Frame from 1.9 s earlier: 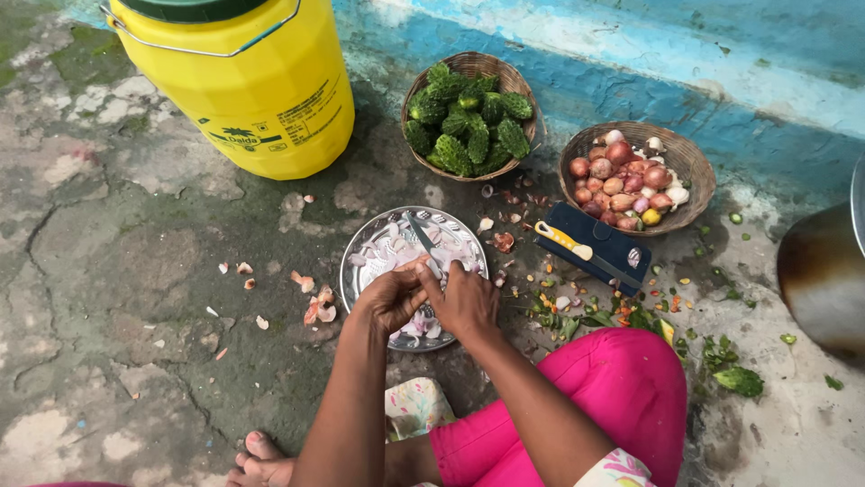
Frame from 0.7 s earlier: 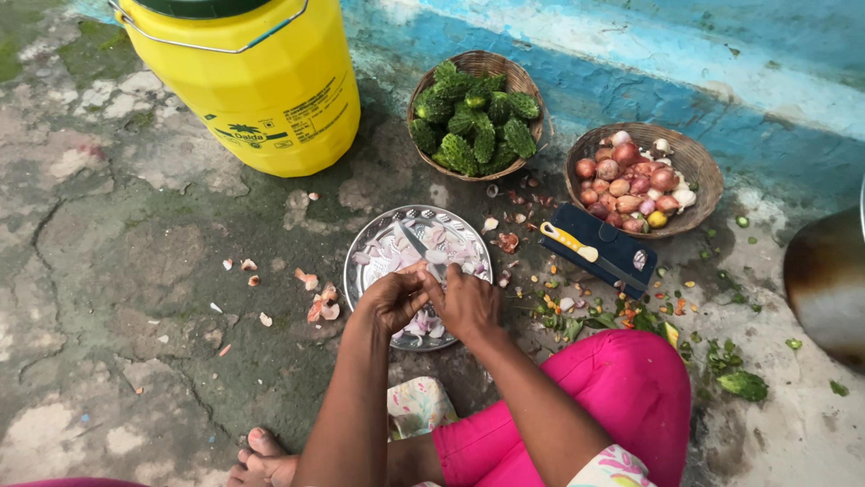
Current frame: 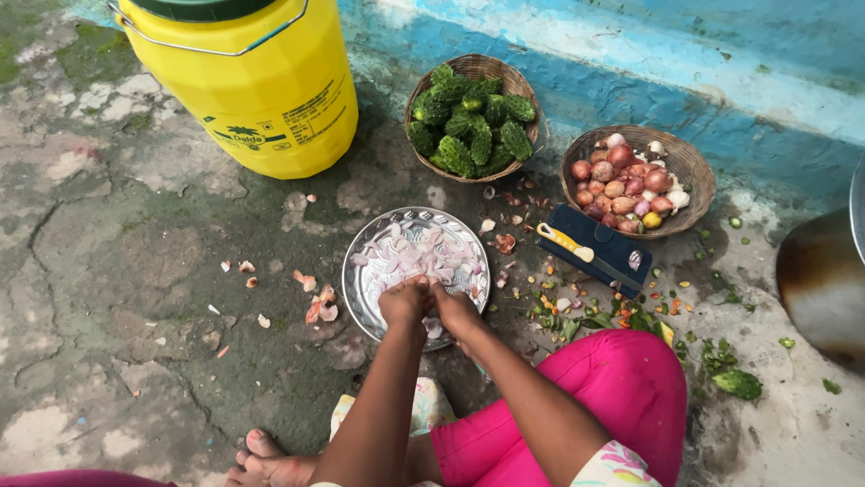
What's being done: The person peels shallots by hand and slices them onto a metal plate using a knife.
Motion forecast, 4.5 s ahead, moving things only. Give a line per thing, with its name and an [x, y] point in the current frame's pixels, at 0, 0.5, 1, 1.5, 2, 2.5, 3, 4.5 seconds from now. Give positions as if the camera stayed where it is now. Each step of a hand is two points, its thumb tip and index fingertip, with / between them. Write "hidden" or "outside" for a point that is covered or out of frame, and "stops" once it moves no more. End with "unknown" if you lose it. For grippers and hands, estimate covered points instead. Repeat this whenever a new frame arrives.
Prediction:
green-handled knife: [428, 270] [428, 277] [432, 261] [421, 264] [450, 303] [527, 246] [594, 197] [549, 238]
left hand: [425, 280]/[426, 279] [413, 268]/[421, 270] [435, 267]/[433, 268] [430, 267]/[430, 274] [424, 267]/[422, 257] [414, 243]/[416, 229] [437, 215]/[436, 202] [514, 237]/[520, 212]
right hand: [435, 282]/[434, 312] [419, 299]/[441, 307] [435, 282]/[452, 285] [432, 280]/[445, 297] [440, 267]/[434, 289] [463, 228]/[461, 238] [594, 214]/[586, 203] [516, 252]/[530, 250]

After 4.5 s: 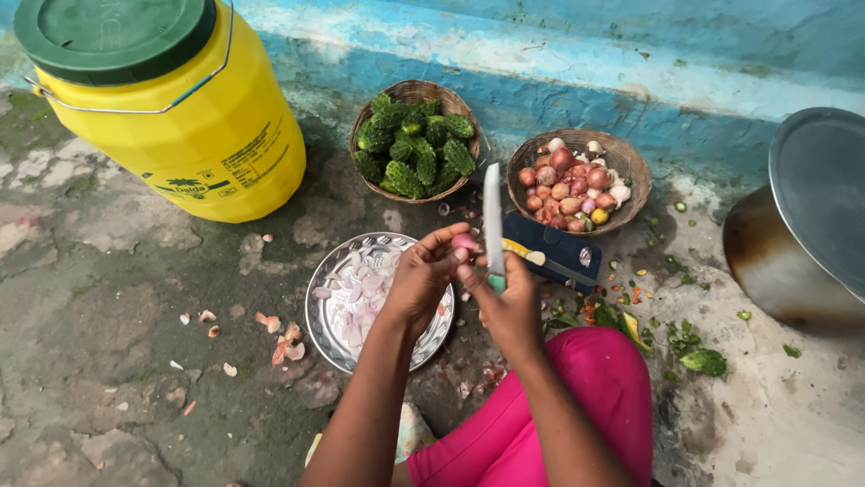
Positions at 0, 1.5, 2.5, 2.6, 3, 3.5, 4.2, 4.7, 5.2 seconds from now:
green-handled knife: [493, 250] [531, 257] [535, 256] [536, 255] [545, 250] [542, 250] [541, 249] [543, 247] [535, 249]
whole pink-red shallot: [465, 245] [480, 252] [503, 257] [504, 257] [501, 251] [499, 253] [495, 253] [496, 252] [499, 261]
left hand: [462, 253]/[466, 227] [463, 238]/[474, 254] [483, 248]/[484, 253] [486, 253]/[489, 252] [481, 248]/[480, 248] [481, 250]/[476, 254] [477, 246]/[480, 249] [479, 246]/[482, 246] [479, 255]/[472, 266]
right hand: [463, 268]/[478, 263] [487, 271]/[495, 248] [519, 246]/[501, 254] [520, 244]/[503, 251] [505, 255]/[509, 243] [509, 250]/[502, 247] [504, 253]/[500, 247] [509, 246]/[505, 244] [510, 248]/[498, 256]

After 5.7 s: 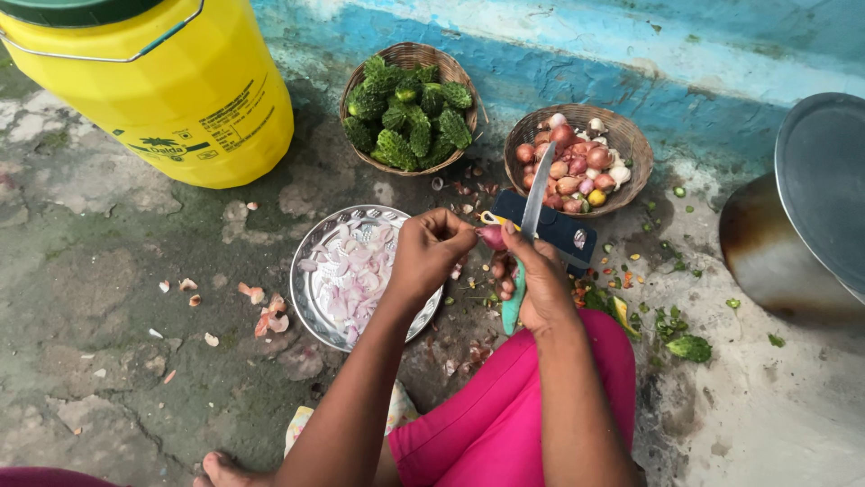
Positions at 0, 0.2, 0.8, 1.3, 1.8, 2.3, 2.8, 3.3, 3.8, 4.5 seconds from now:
green-handled knife: [528, 230] [524, 230] [530, 231] [523, 230] [541, 229] [533, 232] [566, 229] [553, 234] [520, 228] [512, 226]
whole pink-red shallot: [493, 237] [495, 238] [494, 237] [501, 237] [504, 233] [507, 232] [538, 227] [522, 237] [498, 228] [491, 229]
left hand: [472, 233]/[466, 241] [474, 235]/[467, 243] [478, 230]/[479, 227] [484, 231]/[482, 235] [485, 229]/[484, 233] [483, 226]/[493, 237] [510, 259]/[505, 230] [528, 255]/[520, 217] [478, 230]/[487, 215] [475, 227]/[488, 210]
right hand: [511, 227]/[495, 241] [511, 222]/[492, 244] [510, 231]/[494, 235] [523, 216]/[495, 243] [518, 230]/[508, 228] [530, 226]/[502, 225] [553, 219]/[530, 214] [547, 228]/[521, 236] [491, 238]/[512, 266] [495, 230]/[510, 248]

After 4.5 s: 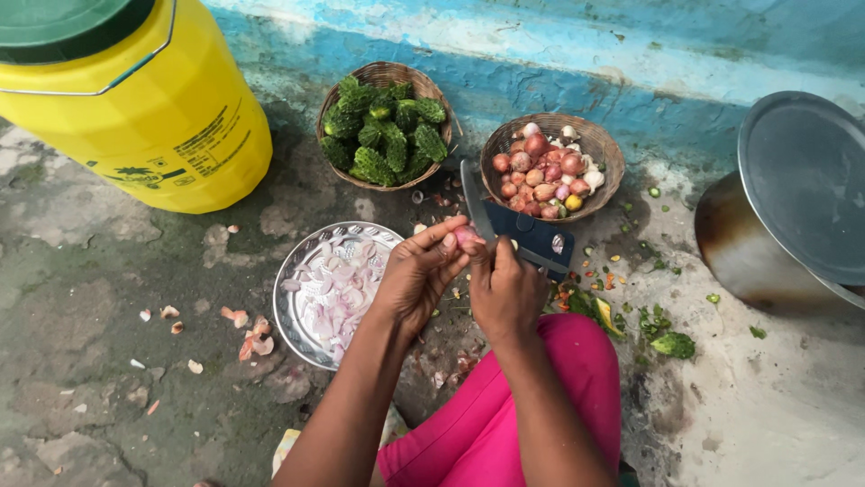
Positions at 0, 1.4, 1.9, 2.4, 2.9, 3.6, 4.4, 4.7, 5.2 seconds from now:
green-handled knife: [487, 235] [557, 240] [506, 232] [493, 231] [492, 231] [480, 229] [500, 228] [466, 239] [445, 245]
whole pink-red shallot: [466, 239] [469, 227] [475, 236] [473, 238] [475, 243] [466, 231] [457, 234] [447, 245] [446, 235]
left hand: [451, 238]/[463, 221] [455, 237]/[461, 198] [458, 234]/[474, 217] [455, 236]/[477, 228] [461, 242]/[476, 229] [456, 235]/[455, 219] [441, 228]/[459, 220] [434, 229]/[451, 238] [432, 232]/[447, 227]
right hand: [470, 241]/[486, 257] [534, 232]/[535, 243] [481, 241]/[491, 250] [464, 245]/[482, 245] [477, 243]/[479, 239] [474, 240]/[481, 242] [479, 240]/[483, 249] [452, 251]/[453, 247] [443, 257]/[445, 253]

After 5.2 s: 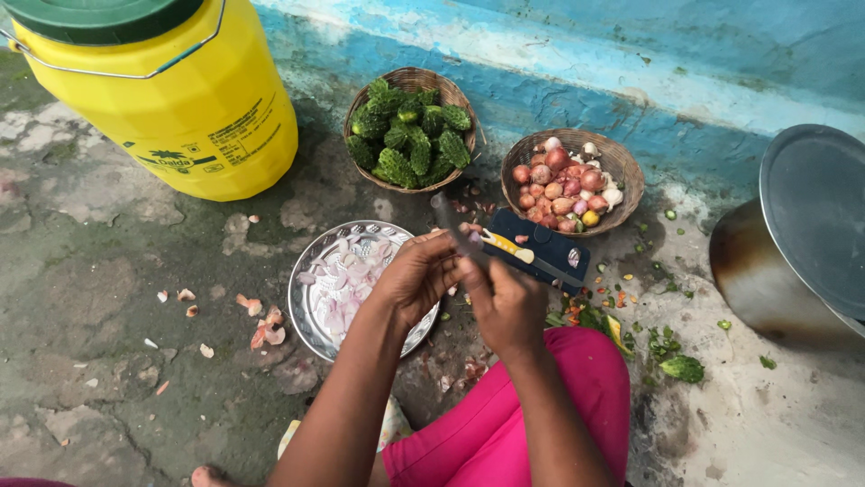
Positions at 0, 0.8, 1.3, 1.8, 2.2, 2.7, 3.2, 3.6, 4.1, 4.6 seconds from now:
green-handled knife: [469, 249] [494, 242] [497, 242] [484, 242] [484, 245] [547, 246] [532, 247] [533, 244] [546, 250] [559, 246]
whole pink-red shallot: [469, 239] [479, 245] [481, 245] [476, 244] [476, 241] [492, 246] stops
left hand: [456, 235]/[470, 232] [463, 238]/[476, 229] [467, 238]/[477, 229] [465, 238]/[473, 228] [457, 232]/[469, 230] [477, 241]/[486, 237] [486, 246]/[481, 235] [484, 248]/[480, 235] [471, 240]/[493, 231] [476, 245]/[491, 233]
right hand: [467, 261]/[467, 257] [469, 258]/[494, 266] [473, 260]/[490, 256] [483, 256]/[485, 260] [482, 262]/[483, 274] [515, 251]/[515, 241] [499, 263]/[501, 250] [506, 258]/[505, 256] [530, 262]/[521, 251] [542, 262]/[534, 263]

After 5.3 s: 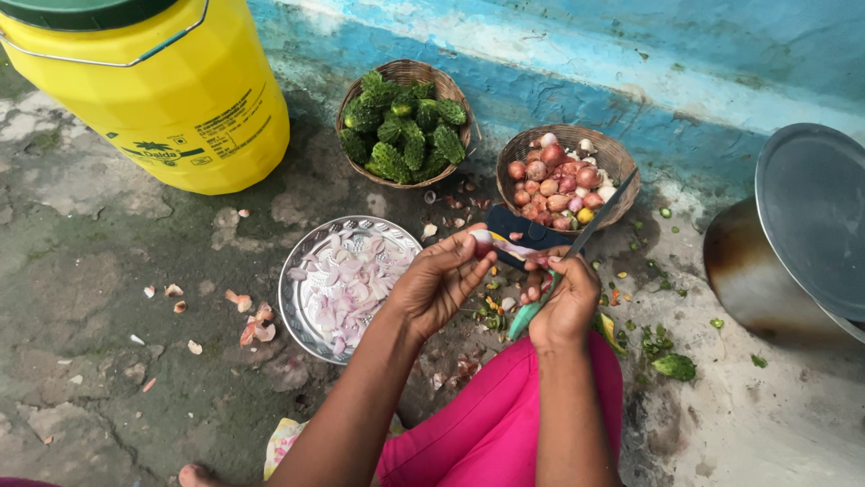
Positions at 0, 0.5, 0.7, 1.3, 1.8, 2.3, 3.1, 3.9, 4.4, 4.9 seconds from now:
green-handled knife: [574, 248] [591, 260] [537, 237] [485, 241] [510, 243] [493, 242] [495, 241] [490, 241] [515, 237] [577, 240]
whole pink-red shallot: [480, 243] [475, 234] [477, 239] [474, 237] [468, 237] [476, 244] [469, 239] [476, 244] [494, 239] [551, 238]
left hand: [467, 238]/[485, 229] [458, 233]/[478, 221] [461, 239]/[482, 218] [463, 236]/[479, 226] [448, 235]/[470, 218] [459, 240]/[483, 224] [447, 231]/[461, 232] [459, 231]/[471, 238] [477, 225]/[493, 233] [549, 217]/[558, 228]
right hand: [559, 261]/[551, 258] [549, 251]/[578, 242] [504, 241]/[510, 250] [477, 246]/[486, 260] [483, 254]/[490, 264] [487, 250]/[480, 250] [473, 265]/[486, 267] [470, 260]/[482, 256] [483, 251]/[503, 251] [550, 249]/[559, 251]

